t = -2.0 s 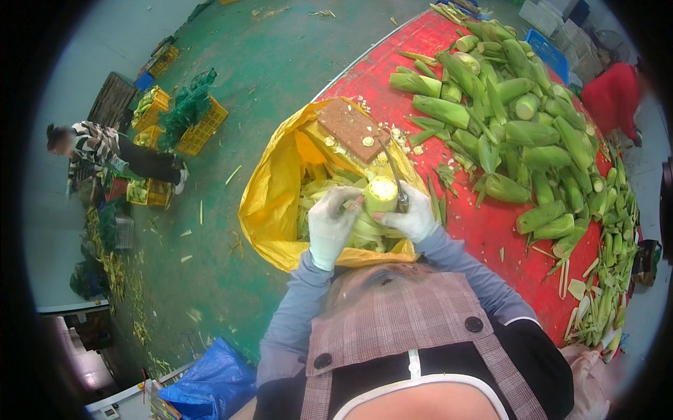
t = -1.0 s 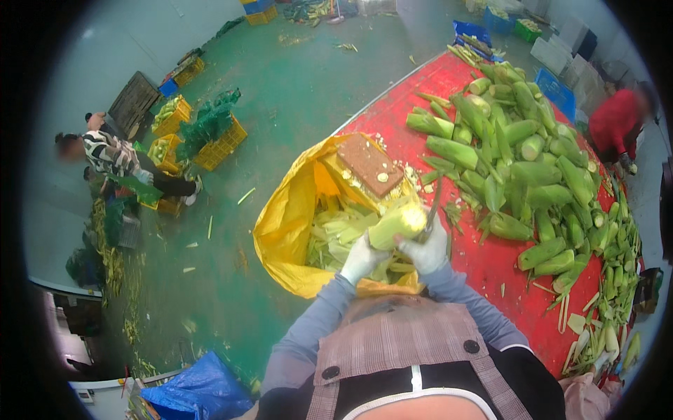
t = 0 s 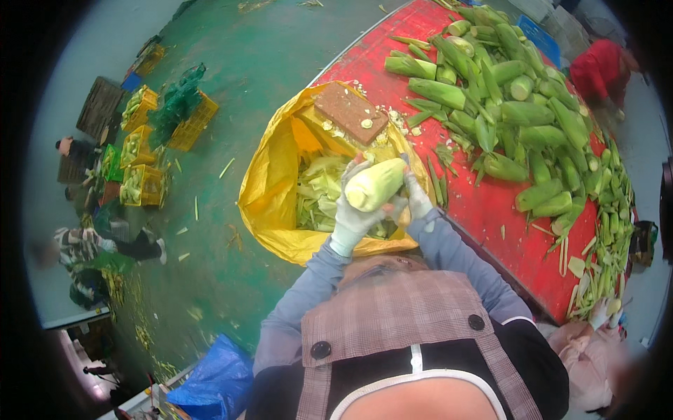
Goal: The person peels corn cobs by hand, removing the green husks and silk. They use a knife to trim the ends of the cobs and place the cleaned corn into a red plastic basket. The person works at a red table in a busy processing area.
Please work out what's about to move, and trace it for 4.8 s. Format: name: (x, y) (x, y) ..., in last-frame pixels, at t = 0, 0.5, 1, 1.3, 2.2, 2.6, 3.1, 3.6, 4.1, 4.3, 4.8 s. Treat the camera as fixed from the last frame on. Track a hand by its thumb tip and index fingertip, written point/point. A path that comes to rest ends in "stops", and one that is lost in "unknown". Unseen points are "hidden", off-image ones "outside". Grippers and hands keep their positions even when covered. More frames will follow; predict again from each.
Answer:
curved metal knife: (390, 175) (346, 221) (359, 201) (366, 190) (465, 206) (496, 267) (516, 227) (529, 191) (431, 203) (381, 202) (343, 202)
corn cob: (375, 184) (345, 218) (308, 266) (342, 229) (421, 213) (473, 252) (453, 298) (457, 292) (462, 286) stops
corn cob: (539, 194) (539, 194) (539, 194) (539, 194) (539, 194) (539, 194) (539, 194) (541, 191) (416, 165) (363, 189) (348, 205)
left hand: (391, 207)/(359, 159) (348, 239)/(349, 213) (312, 280)/(312, 242) (355, 264)/(341, 210) (402, 242)/(397, 232) (381, 205)/(380, 197) (328, 212)/(330, 194) (366, 218)/(363, 204) (399, 178)/(400, 170) (344, 170)/(367, 177) (339, 196)/(349, 190)
right hand: (406, 169)/(391, 176) (367, 231)/(367, 220) (413, 222)/(415, 219) (373, 207)/(358, 222) (441, 216)/(426, 210) (490, 265)/(477, 256) (458, 297)/(457, 303) (516, 191)/(529, 207) (423, 211)/(433, 190) (398, 225)/(403, 198) (360, 223)/(360, 196)

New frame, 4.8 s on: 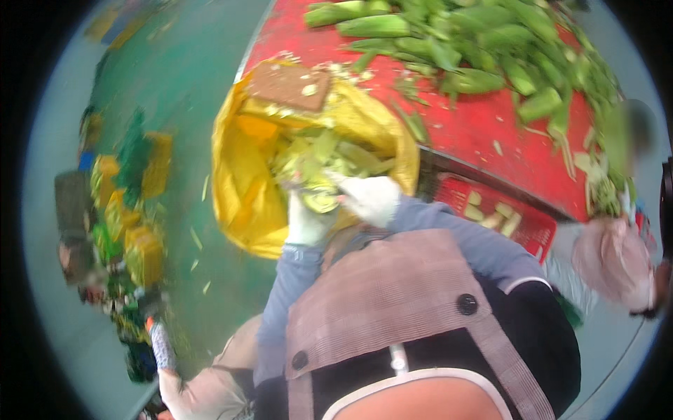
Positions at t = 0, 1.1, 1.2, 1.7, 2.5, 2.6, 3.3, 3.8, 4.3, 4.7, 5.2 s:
curved metal knife: (313, 188) (342, 138) (338, 144) (304, 209) (350, 171) (354, 181) (333, 139) (388, 110) (432, 91) (385, 150) (389, 157)
corn cob: (319, 191) (300, 205) (302, 203) (302, 188) (328, 197) (331, 205) (332, 196) (370, 160) (401, 131) (392, 148) (379, 173)
left hand: (308, 183)/(317, 170) (270, 219)/(296, 206) (273, 215)/(300, 202) (285, 189)/(311, 176) (333, 206)/(326, 183) (336, 214)/(329, 192) (314, 199)/(308, 175) (287, 179)/(287, 168) (241, 186)/(230, 174) (344, 198)/(343, 171) (353, 202)/(350, 176)
right hand: (340, 202)/(328, 173) (351, 153)/(354, 132) (350, 159)/(353, 137) (333, 217)/(320, 183) (326, 195)/(332, 170) (332, 207)/(341, 173) (333, 200)/(337, 158) (319, 175)/(330, 145) (401, 122)/(383, 117) (349, 191)/(374, 161) (351, 189)/(379, 168)

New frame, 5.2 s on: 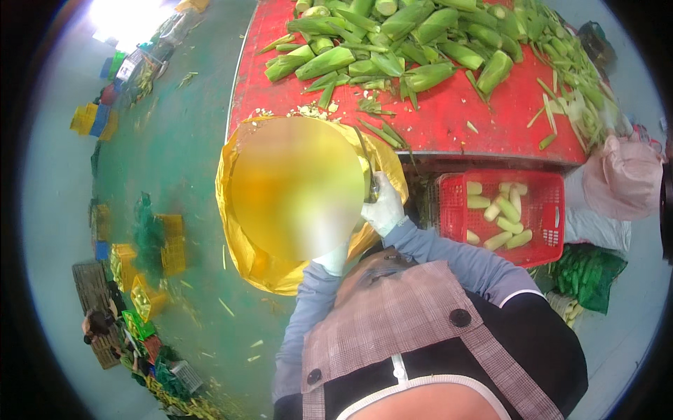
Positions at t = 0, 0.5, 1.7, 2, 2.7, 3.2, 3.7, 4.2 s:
curved metal knife: (368, 163) (364, 157) (346, 142) (333, 157) (324, 150) (371, 129) (363, 131) (323, 158)
corn cob: (362, 177) (354, 203) (332, 198) (318, 212) (315, 222) (293, 221) (249, 251) (282, 225)
left hand: (348, 211)/(338, 189) (336, 202)/(333, 189) (329, 204)/(316, 184) (314, 209)/(324, 198) (306, 218)/(321, 204) (286, 220)/(295, 201) (232, 261)/(245, 236) (282, 246)/(259, 236)
right hand: (343, 201)/(364, 177) (349, 210)/(361, 181) (339, 189)/(343, 165) (333, 193)/(333, 183) (330, 188)/(332, 188) (356, 162)/(354, 169) (358, 173)/(358, 170) (317, 206)/(318, 186)

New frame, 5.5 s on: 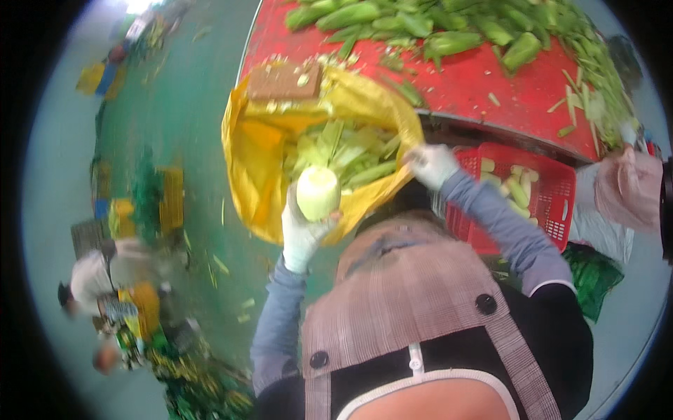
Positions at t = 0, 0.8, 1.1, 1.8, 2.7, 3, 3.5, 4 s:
curved metal knife: hidden hidden hidden hidden hidden (576, 290) (440, 115) hidden
corn cob: (491, 176) (491, 176) (491, 176) (485, 184) (524, 269) (598, 338) hidden hidden
corn cob: (318, 193) (490, 198) (484, 204) (494, 198) (494, 198) (494, 198) hidden hidden
left hand: (341, 214)/(315, 184) (460, 168)/(453, 170) (452, 179)/(447, 180) (458, 181)/(455, 179) (475, 203)/(471, 198) (477, 180)/(473, 178) (379, 165)/(382, 162) (372, 130)/(369, 133)
right hand: (408, 159)/(411, 160) (491, 197)/(486, 199) (482, 207)/(487, 212) (480, 183)/(484, 190) (530, 282)/(526, 271) (568, 279)/(560, 282) (465, 122)/(469, 123) (450, 47)/(449, 60)

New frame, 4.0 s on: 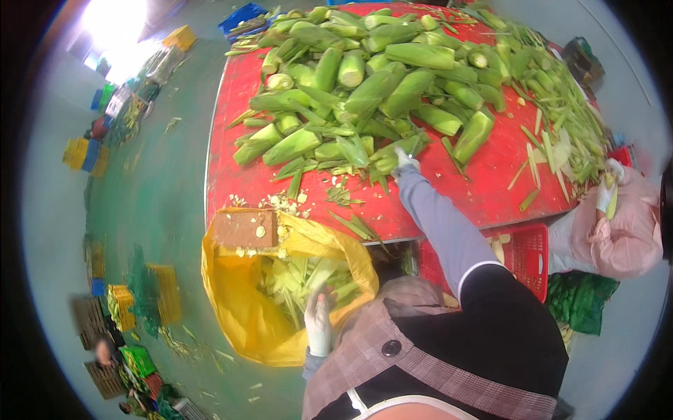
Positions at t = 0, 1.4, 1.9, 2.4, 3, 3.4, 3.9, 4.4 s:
curved metal knife: hidden (285, 318) (294, 325) (291, 343) (277, 288) (279, 276) (276, 289) (269, 277)
corn cob: (400, 153) (272, 329) (286, 319) (292, 340) (294, 330) (296, 320) (298, 325) (286, 319)
left hand: (322, 295)/(325, 283) (254, 327)/(263, 309) (267, 315)/(278, 297) (273, 331)/(280, 313) (289, 327)/(286, 309) (302, 316)/(292, 314) (290, 318)/(289, 311) (279, 316)/(278, 305)
right hand: (400, 146)/(401, 159) (306, 316)/(287, 301) (315, 317)/(291, 305) (309, 322)/(288, 322) (294, 304)/(304, 300) (305, 309)/(302, 283) (304, 317)/(292, 293) (291, 301)/(281, 280)

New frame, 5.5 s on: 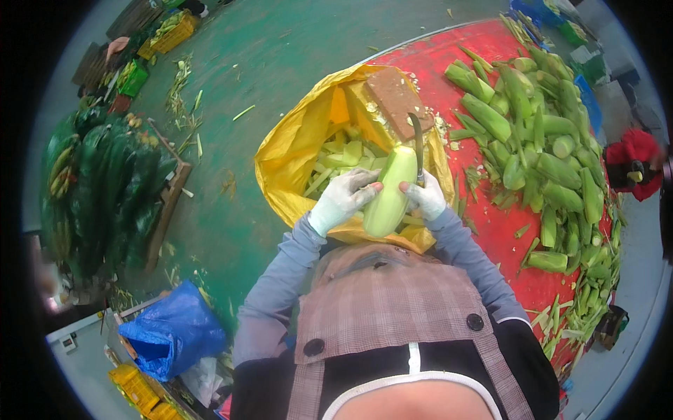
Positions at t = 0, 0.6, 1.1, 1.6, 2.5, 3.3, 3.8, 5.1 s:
curved metal knife: (419, 147) (472, 110) (498, 94) (485, 116) hidden (416, 147) (465, 142) (434, 139)
corn cob: (390, 191) (438, 132) (469, 93) (452, 121) (404, 190) (384, 185) (416, 163) (400, 161)
left hand: (380, 191)/(378, 175) (428, 124)/(422, 121) (408, 106)/(407, 103) (440, 150)/(423, 119) (382, 196)/(384, 185) (343, 178)/(352, 169) (321, 164)/(325, 148) (329, 157)/(331, 142)
right hand: (401, 184)/(397, 166) (448, 124)/(443, 117) (485, 89)/(477, 92) (457, 124)/(471, 103) (399, 193)/(404, 171) (393, 178)/(391, 164) (434, 154)/(424, 149) (399, 167)/(410, 144)

